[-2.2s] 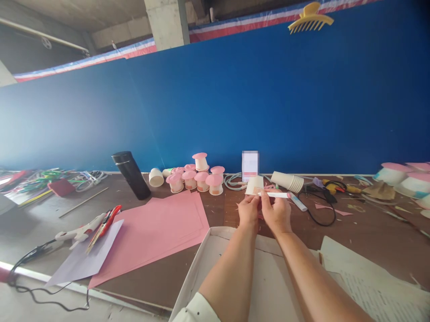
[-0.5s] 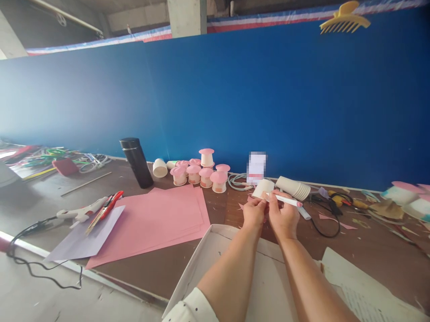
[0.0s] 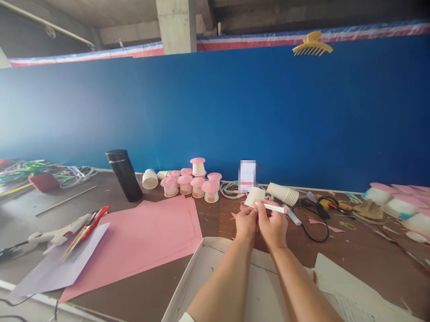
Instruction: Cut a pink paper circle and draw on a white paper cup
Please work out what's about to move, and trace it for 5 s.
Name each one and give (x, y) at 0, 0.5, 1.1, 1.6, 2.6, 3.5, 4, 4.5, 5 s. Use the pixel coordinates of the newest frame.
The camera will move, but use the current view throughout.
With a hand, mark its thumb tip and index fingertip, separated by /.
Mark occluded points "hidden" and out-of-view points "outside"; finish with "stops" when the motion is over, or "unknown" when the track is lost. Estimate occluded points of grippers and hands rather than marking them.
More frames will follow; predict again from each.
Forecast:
left hand: (260, 207)/(261, 210) (255, 205)/(255, 209) (251, 201)/(253, 205) (253, 200)/(255, 203) (254, 201)/(257, 206) (258, 203)/(260, 208) (256, 204)/(260, 208) (256, 203)/(258, 207) (252, 202)/(253, 205)

